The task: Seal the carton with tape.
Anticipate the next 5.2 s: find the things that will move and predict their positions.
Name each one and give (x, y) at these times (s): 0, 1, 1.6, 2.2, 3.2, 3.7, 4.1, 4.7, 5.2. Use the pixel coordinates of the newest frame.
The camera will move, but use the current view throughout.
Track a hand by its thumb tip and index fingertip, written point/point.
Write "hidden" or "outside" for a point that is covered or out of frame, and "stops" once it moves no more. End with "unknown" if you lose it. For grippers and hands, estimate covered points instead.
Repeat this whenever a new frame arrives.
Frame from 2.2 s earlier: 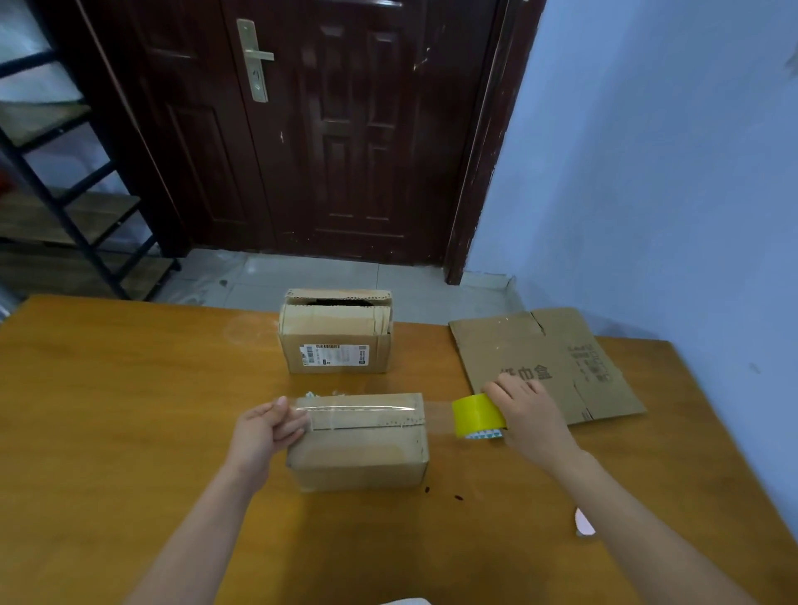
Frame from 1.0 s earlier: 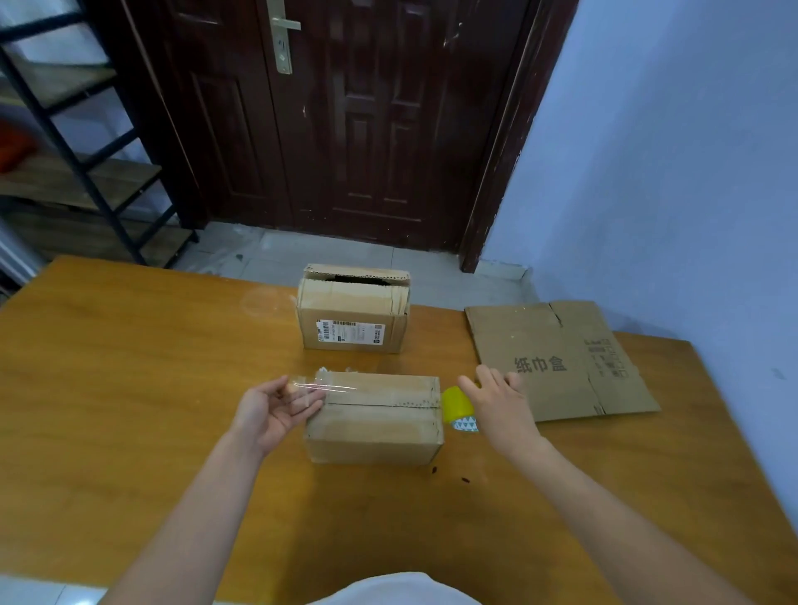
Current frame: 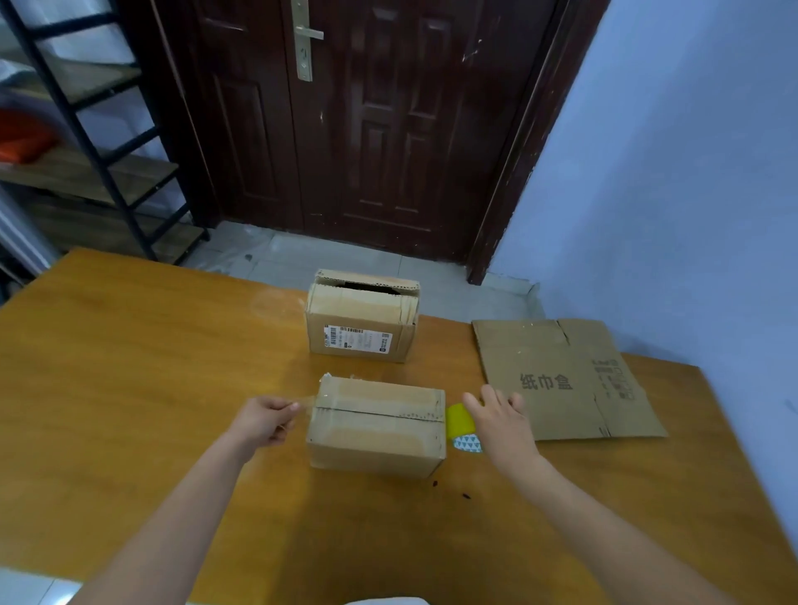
closed brown cardboard carton: (378, 425) (361, 427) (351, 428) (353, 417) (358, 419) (363, 422) (359, 419) (350, 413) (354, 416)
yellow roll of packing tape: (466, 428) (428, 454) (423, 495) (411, 512) (422, 540) (430, 543) stops
small pink oval box cutter: (595, 536) (595, 536) (595, 536) (595, 536) (595, 536) (584, 528) (575, 522) (415, 489) (475, 491)
left hand: (296, 409)/(300, 415) (323, 361)/(312, 376) (330, 366)/(304, 363) (335, 364)/(322, 341) (422, 513)/(364, 456) (433, 526)/(377, 431) (432, 521)/(376, 433) (430, 518)/(371, 446) (435, 521)/(385, 426)
right hand: (509, 462)/(479, 421) (423, 479)/(434, 445) (410, 495)/(417, 483) (390, 493)/(398, 488) (418, 509)/(424, 532) (583, 537)/(573, 490) (567, 527)/(570, 506) (402, 495)/(409, 468) (468, 487)/(478, 477)

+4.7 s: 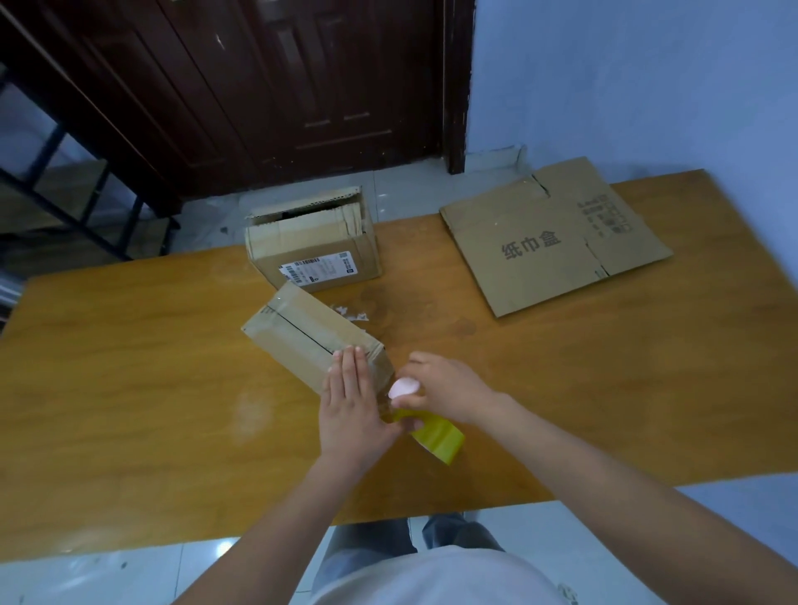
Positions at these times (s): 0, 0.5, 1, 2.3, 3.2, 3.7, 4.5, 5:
closed brown cardboard carton: (317, 342) (318, 343) (318, 344) (319, 361) (362, 376) stops
yellow roll of packing tape: (431, 433) (431, 433) (428, 435) (446, 416) (415, 288) (350, 297) (409, 423) (413, 432)
small pink oval box cutter: (404, 389) (475, 372) (488, 376) stops
left hand: (423, 410)/(355, 365) (424, 412)/(351, 343) (408, 415)/(356, 361) (390, 358)/(369, 352) (386, 246)/(384, 269) (378, 247)/(379, 250) (376, 297)/(372, 316) (377, 297)/(374, 317)
right hand: (390, 399)/(395, 373) (465, 371)/(476, 359) (386, 402)/(397, 401) (437, 380)/(440, 383) (427, 250)/(432, 243) (344, 269)/(352, 284) (394, 380)/(408, 409) (399, 393)/(409, 414)

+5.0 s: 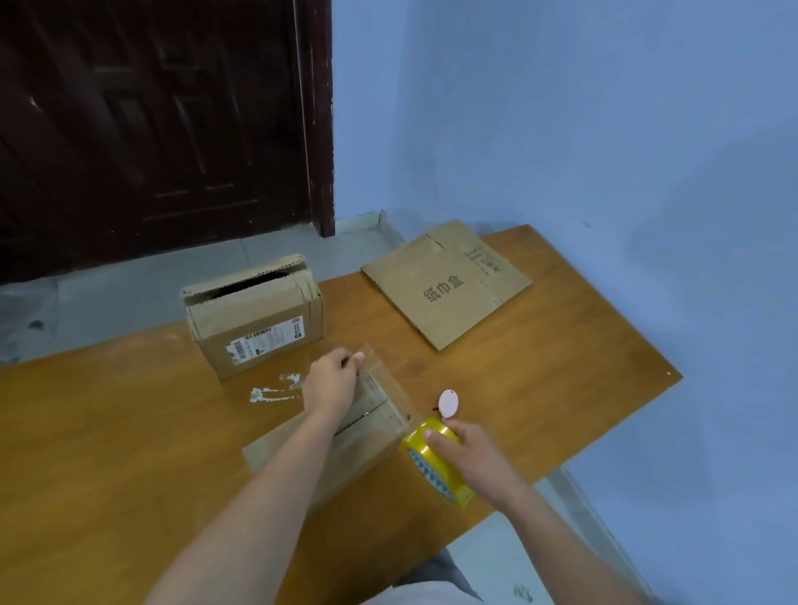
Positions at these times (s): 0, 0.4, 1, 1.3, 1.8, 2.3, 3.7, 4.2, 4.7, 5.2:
closed brown cardboard carton: (332, 437) (332, 437) (332, 437) (332, 437) (332, 437) (332, 437) (296, 423) stops
yellow roll of packing tape: (438, 462) (435, 462) (429, 464) (432, 466) (434, 464) (432, 460) (390, 460) (398, 473) (397, 469) (400, 484)
left hand: (357, 352)/(356, 371) (355, 348)/(353, 371) (352, 353)/(349, 342) (358, 351)/(358, 355) (359, 352)/(359, 354) (364, 365)/(360, 368) (363, 411)/(357, 392) (361, 408)/(352, 391) (360, 409)/(349, 395) (394, 453)/(368, 411)
right hand: (421, 428)/(427, 448) (420, 426)/(424, 447) (415, 431)/(421, 452) (419, 432)/(422, 452) (422, 430)/(420, 444) (417, 430)/(419, 444) (372, 430)/(377, 439) (397, 454)/(389, 455) (387, 447)/(387, 468) (397, 449)/(386, 456)

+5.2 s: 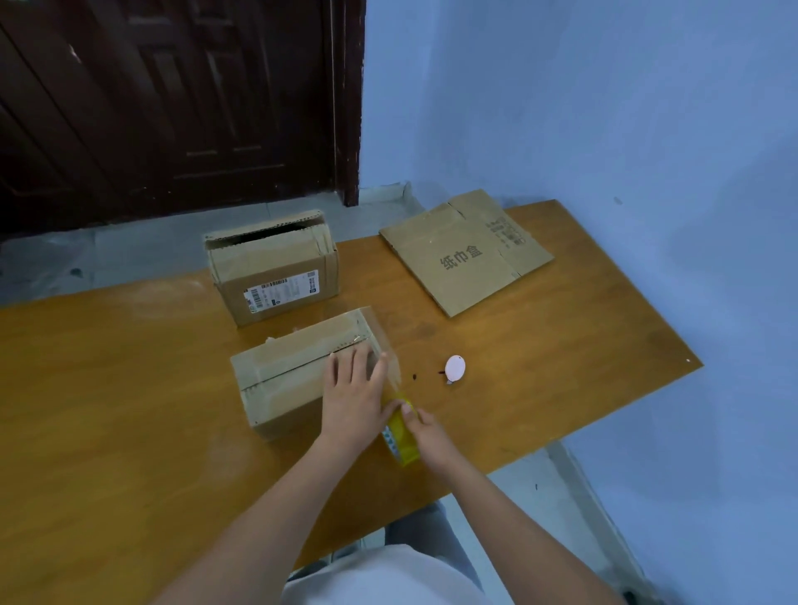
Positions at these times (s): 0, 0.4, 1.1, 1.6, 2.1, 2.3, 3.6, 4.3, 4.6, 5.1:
closed brown cardboard carton: (308, 371) (309, 368) (309, 365) (308, 368) (309, 369) (308, 368) (308, 368) (304, 370) (305, 371) (280, 380)
small pink oval box cutter: (455, 368) (455, 368) (440, 362) (418, 373) (410, 382) (408, 380) (444, 392) stops
left hand: (397, 405)/(375, 363) (396, 400)/(372, 357) (398, 398)/(371, 357) (398, 402)/(372, 357) (399, 402)/(372, 357) (399, 396)/(372, 358) (396, 390)/(371, 360) (372, 382)/(369, 362) (383, 367)/(370, 337) (353, 404)/(344, 370)
right hand: (400, 401)/(389, 407) (403, 396)/(392, 405) (434, 348)/(444, 351) (408, 381)/(408, 361) (391, 383)/(401, 375) (390, 381)/(401, 371) (397, 393)/(394, 394) (402, 397)/(399, 398) (400, 396)/(398, 398) (409, 383)/(407, 385)

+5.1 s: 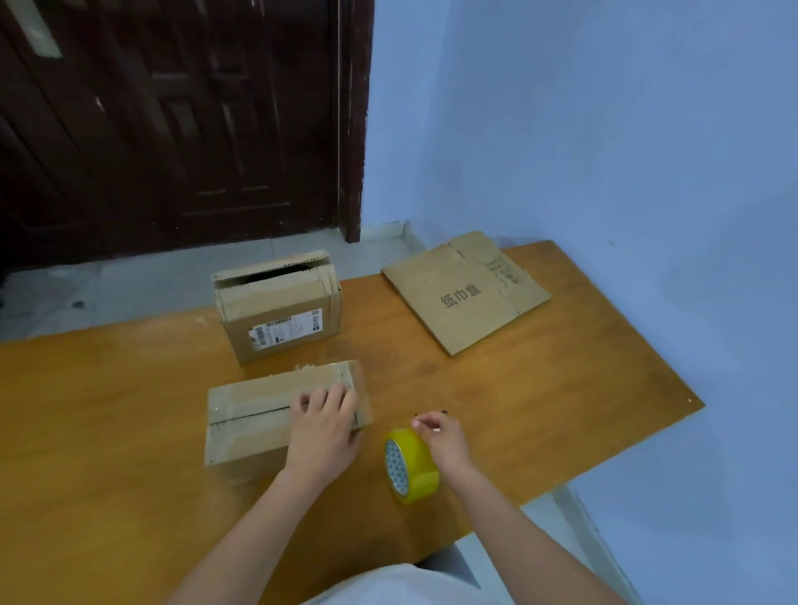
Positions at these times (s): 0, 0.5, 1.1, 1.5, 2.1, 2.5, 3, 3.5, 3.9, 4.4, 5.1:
yellow roll of packing tape: (410, 465) (434, 451) (416, 396) (422, 430) (419, 443) (420, 436) (420, 437) (410, 420) stops
left hand: (354, 446)/(346, 410) (423, 404)/(417, 407) (396, 355)/(388, 360) (398, 350)/(387, 352) (395, 388)/(392, 378) (394, 393)/(386, 358) (407, 269)/(408, 273) (322, 369)/(311, 367) (321, 368)/(307, 378) (322, 368)/(310, 377) (323, 367)/(311, 371)
right hand: (411, 424)/(409, 426) (425, 405)/(426, 412) (419, 403)/(413, 399) (406, 384)/(415, 420) (407, 413)/(408, 432) (410, 414)/(408, 424) (410, 410)/(421, 426) (350, 394)/(350, 380) (338, 399)/(340, 394) (350, 376)/(359, 356) (349, 362)/(334, 364)

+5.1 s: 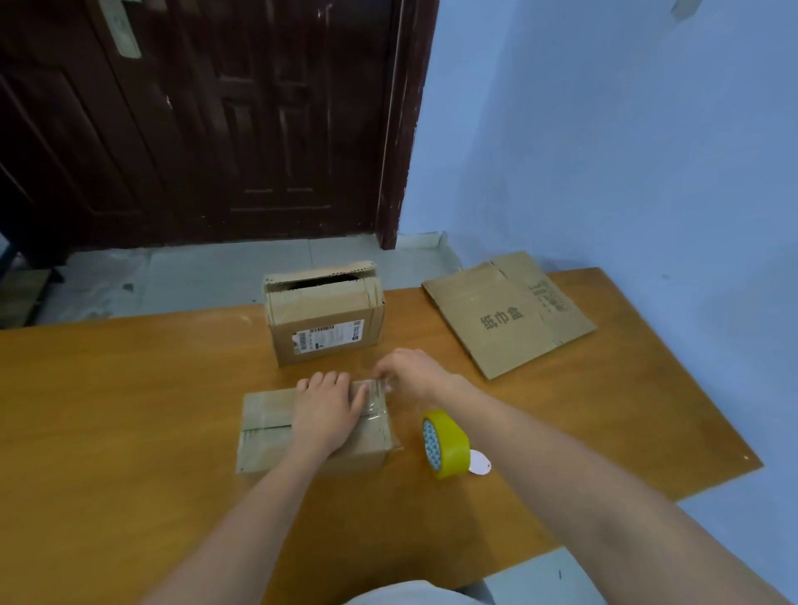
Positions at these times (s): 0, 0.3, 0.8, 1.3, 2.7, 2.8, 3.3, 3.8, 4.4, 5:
closed brown cardboard carton: (315, 428) (314, 429) (313, 431) (314, 432) (315, 429) (314, 429) (314, 430) (313, 430) (295, 445) (303, 469)
left hand: (364, 381)/(350, 383) (363, 381)/(349, 387) (363, 379)/(348, 385) (361, 379)/(348, 386) (362, 381)/(347, 386) (362, 381)/(347, 386) (363, 381)/(350, 383) (363, 381)/(349, 386) (345, 410)/(345, 388) (273, 429)/(237, 410)
right hand: (389, 379)/(374, 378) (387, 380)/(381, 383) (389, 384)/(387, 394) (402, 402)/(385, 400) (395, 446)/(399, 441) (400, 441)/(398, 444) (405, 470)/(420, 457) (396, 454)/(411, 419) (356, 386)/(350, 373) (326, 446)/(346, 448)

